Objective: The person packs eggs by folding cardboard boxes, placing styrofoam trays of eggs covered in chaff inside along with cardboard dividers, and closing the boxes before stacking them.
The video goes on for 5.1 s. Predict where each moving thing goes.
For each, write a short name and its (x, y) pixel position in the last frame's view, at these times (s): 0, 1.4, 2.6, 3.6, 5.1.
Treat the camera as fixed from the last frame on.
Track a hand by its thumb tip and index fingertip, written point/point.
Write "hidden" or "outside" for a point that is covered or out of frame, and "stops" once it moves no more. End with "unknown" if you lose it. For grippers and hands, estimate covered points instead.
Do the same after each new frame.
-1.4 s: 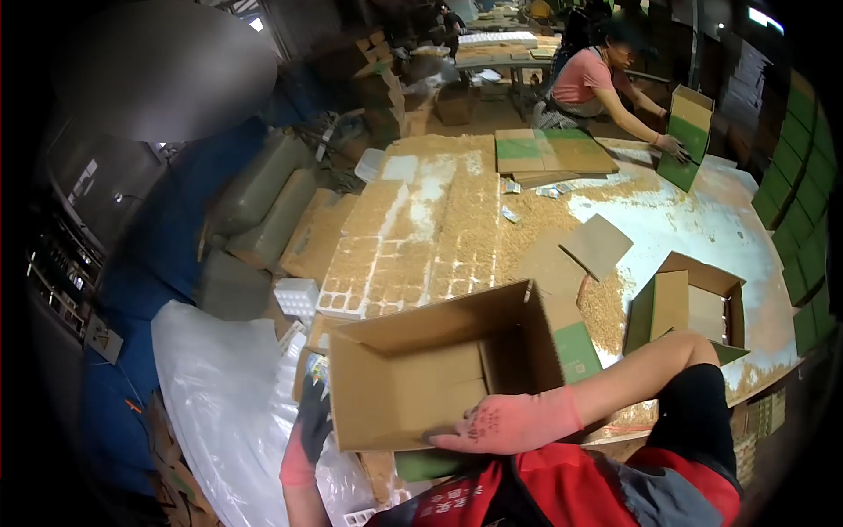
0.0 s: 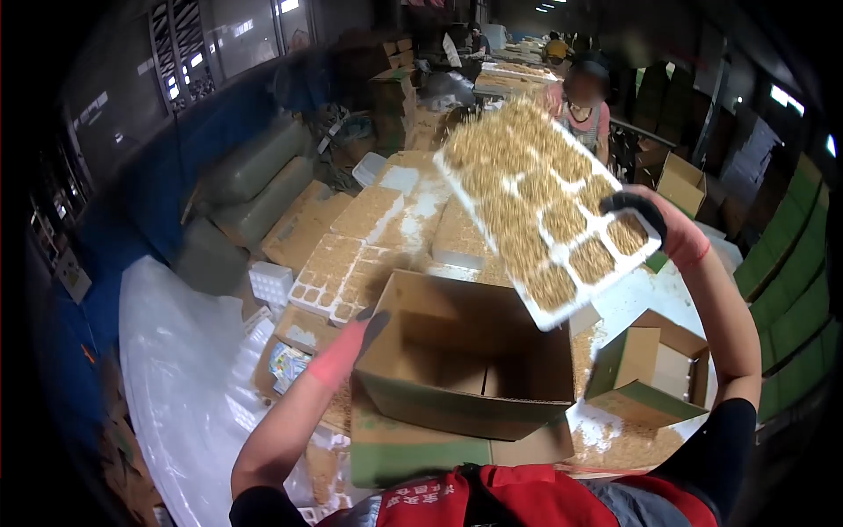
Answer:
green and brown cardboard box: (468, 356) (349, 373) (454, 356) (490, 362) (472, 381)
styrofoam egg tray with chaff: (369, 281) (353, 290) (517, 304) (500, 354) (500, 354)
flat cardboard divider: (540, 289) (540, 289) (540, 289) (540, 289) (530, 324)
left hand: (384, 317)/(398, 313) (398, 376)/(383, 342) (384, 324)/(404, 315) (397, 333)/(399, 324) (370, 358)/(351, 316)
right hand: (615, 216)/(601, 215) (389, 316)/(386, 314) (624, 290)/(611, 280) (536, 317)/(524, 300) (487, 360)/(468, 341)

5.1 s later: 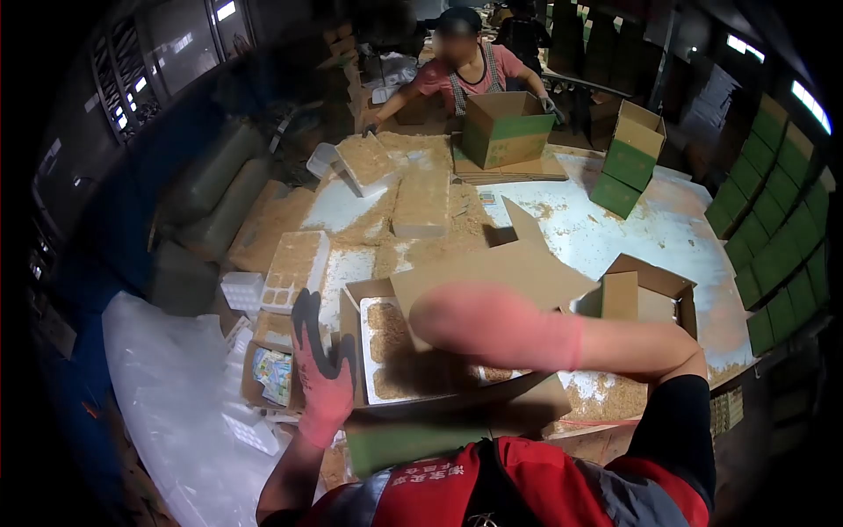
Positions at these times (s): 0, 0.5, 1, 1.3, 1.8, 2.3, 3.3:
green and brown cardboard box: (448, 353) (462, 356) (464, 356) (459, 346) (596, 289) (675, 285) (675, 341)
flat cardboard divider: (490, 283) (480, 368) (575, 409) (575, 409) hidden hidden hidden
left hand: (340, 347)/(312, 307) (397, 394)/(410, 350) (445, 400)/(455, 359) (450, 397)/(454, 360) (570, 339)/(562, 305) (657, 288)/(645, 269) (603, 420)/(598, 404)
right hand: (458, 329)/(433, 313) (506, 352)/(501, 334) (523, 326)/(523, 306) (528, 321)/(522, 313) (680, 273)/(648, 264) (710, 314)/(715, 298) (724, 322)/(728, 302)

